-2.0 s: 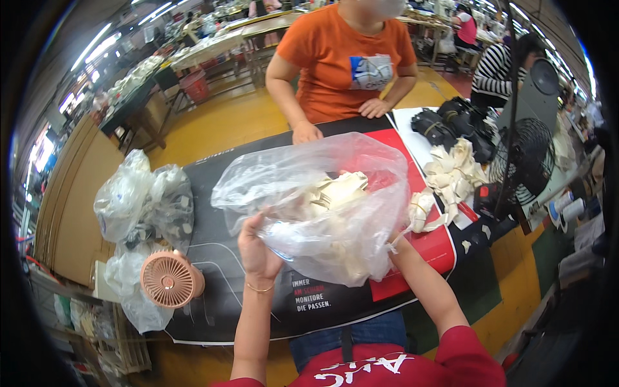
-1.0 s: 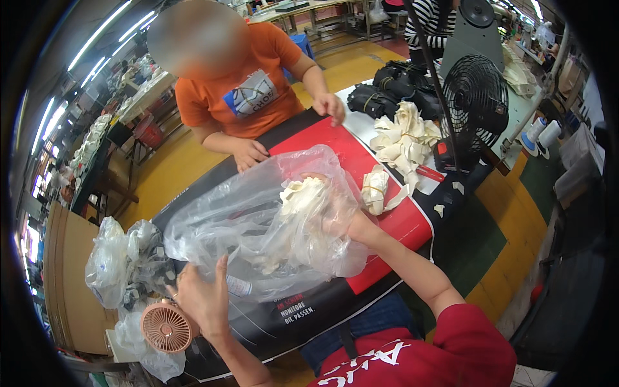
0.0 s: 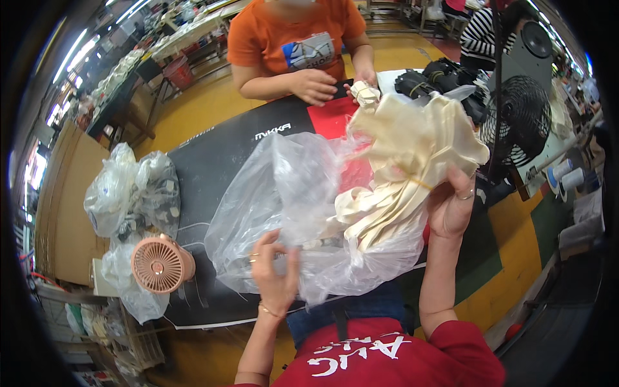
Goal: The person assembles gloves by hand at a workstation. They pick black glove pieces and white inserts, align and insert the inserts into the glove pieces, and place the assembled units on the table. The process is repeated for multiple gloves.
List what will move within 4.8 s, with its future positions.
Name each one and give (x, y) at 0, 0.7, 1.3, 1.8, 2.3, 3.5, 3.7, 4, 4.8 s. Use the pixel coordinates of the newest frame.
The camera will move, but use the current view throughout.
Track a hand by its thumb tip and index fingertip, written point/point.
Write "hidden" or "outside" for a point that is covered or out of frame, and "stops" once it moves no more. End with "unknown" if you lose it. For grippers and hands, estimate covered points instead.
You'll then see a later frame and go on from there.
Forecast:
clear plastic bag: (295, 221) (295, 228) (285, 231) (404, 259) (461, 269) (511, 186) (517, 183) stops
bundle of cream fabric pieces: (411, 169) (433, 141) (437, 148) stops
left hand: (295, 251)/(284, 252) (326, 266)/(276, 224) (288, 259)/(259, 229) (327, 340)/(359, 290) (466, 262)/(468, 244) (360, 240)/(360, 226) (325, 251)/(321, 236) (294, 261)/(284, 247) (302, 259)/(295, 248)
right hand: (444, 168)/(458, 130) (451, 126)/(458, 117) (322, 283)/(340, 201) (437, 269)/(446, 243) (467, 272)/(510, 241) (525, 177)/(531, 155) (557, 194)/(562, 188) (458, 210)/(466, 184) (381, 199)/(384, 174)

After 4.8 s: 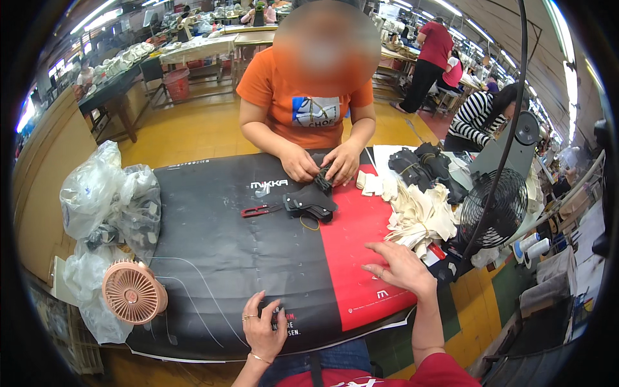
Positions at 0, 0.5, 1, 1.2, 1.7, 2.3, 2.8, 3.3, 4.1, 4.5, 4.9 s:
narrow banded bundle of black pieces: (309, 201) (309, 201) (309, 201) (309, 201) (309, 201) (283, 238) (304, 247) (319, 258) (317, 268) (247, 242) (247, 242)
thick stack of black glove pieces: hidden hidden hidden hidden (295, 250) (293, 270) (301, 275) (329, 285) (329, 285) (323, 259) (328, 256)
thin rubber band: hidden hidden hidden hidden hidden hidden hidden hidden hidden (326, 244) (337, 256)
left hand: (281, 313)/(276, 303) (279, 312)/(275, 303) (278, 311)/(272, 302) (277, 311)/(272, 302) (263, 269)/(247, 254) (294, 256)/(263, 216) (302, 271)/(288, 250) (310, 282)/(310, 248) (294, 297)/(301, 259) (311, 268)/(285, 232) (332, 279)/(324, 268)
right hand: (366, 268)/(371, 245) (359, 251)/(366, 236) (335, 198)/(337, 191) (336, 203)/(336, 195) (321, 215)/(320, 214) (297, 245)/(302, 236) (320, 252)/(314, 255) (363, 206)/(343, 217) (348, 216)/(333, 227) (343, 227)/(327, 241) (353, 257)/(353, 262)

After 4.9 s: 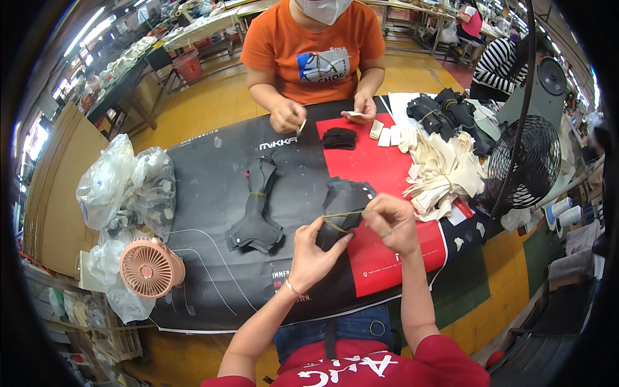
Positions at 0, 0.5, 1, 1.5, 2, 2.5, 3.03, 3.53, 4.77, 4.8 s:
thick stack of black glove pieces: (340, 215) (329, 255) (322, 243) (323, 233) (322, 265) (239, 252) (311, 249) (341, 243) (304, 241) (305, 242)
thin rubber band: (348, 214) (382, 182) (384, 184) (377, 188) stops
left hand: (346, 240)/(338, 228) (334, 280)/(323, 243) (332, 271)/(307, 240) (338, 263)/(307, 230) (321, 258)/(332, 255) (221, 255)/(230, 223) (283, 234)/(311, 224) (326, 253)/(313, 224) (277, 243)/(314, 221) (278, 243)/(314, 221)
right hand: (365, 215)/(366, 221) (377, 188)/(385, 188) (382, 186)/(392, 180) (331, 254)/(336, 245) (329, 281)/(334, 277) (327, 285)/(337, 276) (377, 205)/(392, 186) (347, 263)/(344, 251) (310, 267)/(335, 227) (310, 269)/(330, 232)

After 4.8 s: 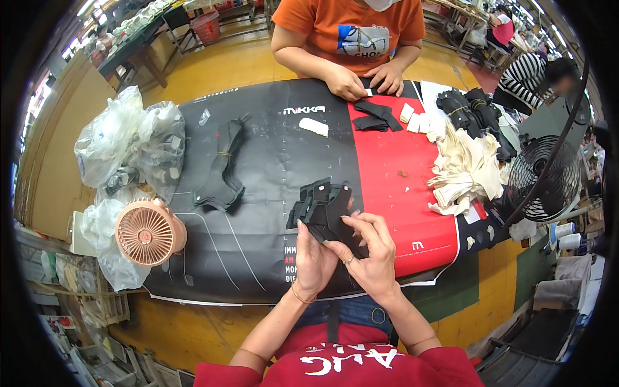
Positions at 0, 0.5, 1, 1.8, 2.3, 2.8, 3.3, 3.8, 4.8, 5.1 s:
thick stack of black glove pieces: (324, 218) (329, 218) (350, 218) (313, 223) (313, 224) (300, 226) (302, 224) (202, 235) (282, 230) (285, 227)
curved black glove piece: hidden hidden hidden hidden hidden hidden hidden (310, 216) (373, 198) (368, 189)
left hand: (298, 217)/(337, 197) (315, 227)/(339, 208) (298, 224)/(332, 202) (331, 231)/(340, 220) (321, 234)/(323, 219) (321, 230)/(318, 215) (316, 235)/(317, 221) (201, 248)/(215, 228) (284, 240)/(295, 226) (309, 246)/(302, 227)
right hand: (328, 248)/(354, 211) (347, 226)/(351, 210) (362, 217)/(350, 208) (356, 222)/(351, 201) (336, 226)/(355, 194) (359, 210)/(362, 201) (337, 232)/(336, 209) (314, 212)/(320, 202) (371, 205)/(371, 201) (331, 231)/(338, 232)

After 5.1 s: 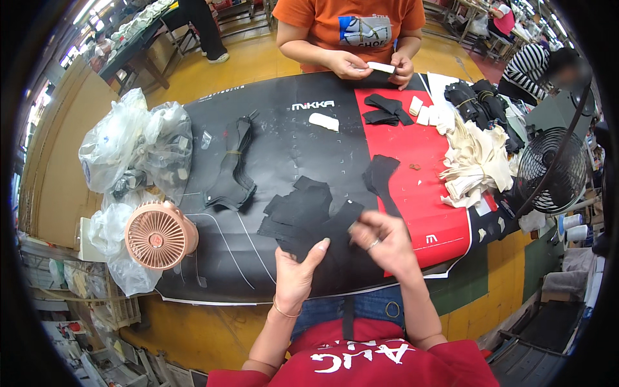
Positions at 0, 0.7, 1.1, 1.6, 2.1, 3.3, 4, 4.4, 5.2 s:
thick stack of black glove pieces: (300, 224) (297, 223) (238, 234) (287, 230) (307, 225) (280, 234) (254, 237) (296, 236) (304, 231)
curved black glove piece: hidden hidden (321, 205) (316, 193) stops
left hand: (325, 243)/(317, 224) (321, 239)/(313, 221) (241, 236)/(255, 226) (307, 241)/(305, 228) (314, 238)/(328, 234) (304, 247)/(295, 232) (262, 246)/(277, 234) (314, 265)/(316, 237) (309, 245)/(327, 232)
right hand: (347, 227)/(352, 228) (351, 227)/(354, 211) (334, 208)/(335, 210) (338, 214)/(344, 201) (392, 194)/(409, 172) (326, 227)/(323, 225) (329, 219)/(334, 206) (315, 254)/(322, 234) (350, 244)/(353, 216)

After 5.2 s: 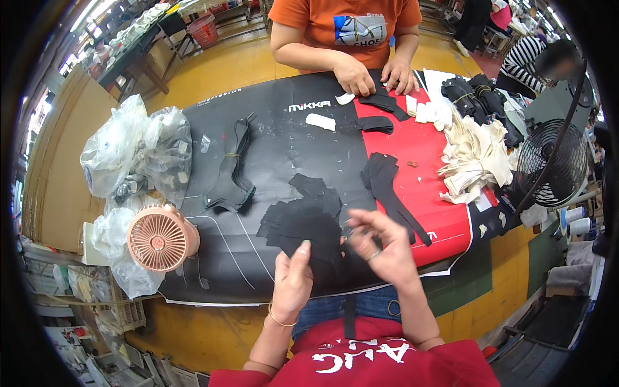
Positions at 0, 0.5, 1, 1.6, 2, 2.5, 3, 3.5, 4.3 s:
thick stack of black glove pieces: (302, 230) (229, 240) (279, 238) (275, 233) (278, 251) (248, 253) (283, 239) (300, 240) (315, 243)
curved black glove piece: hidden hidden hidden (335, 221) (356, 189) (386, 192) (386, 192) (386, 192) hidden
curved black glove piece: hidden hidden hidden hidden hidden hidden (314, 234) (338, 242) (395, 191)
left hand: (307, 244)/(324, 231) (234, 239)/(231, 224) (288, 245)/(304, 234) (283, 239)/(293, 227) (280, 254)/(291, 243) (242, 260)/(256, 241) (300, 247)/(306, 236) (312, 251)/(311, 236) (320, 248)/(330, 238)
right hand: (348, 242)/(350, 214) (331, 214)/(343, 194) (356, 236)/(357, 233) (344, 236)/(348, 224) (361, 200)/(356, 192) (332, 232)/(345, 210) (327, 259)/(329, 240) (332, 267)/(339, 249) (376, 225)/(383, 208)

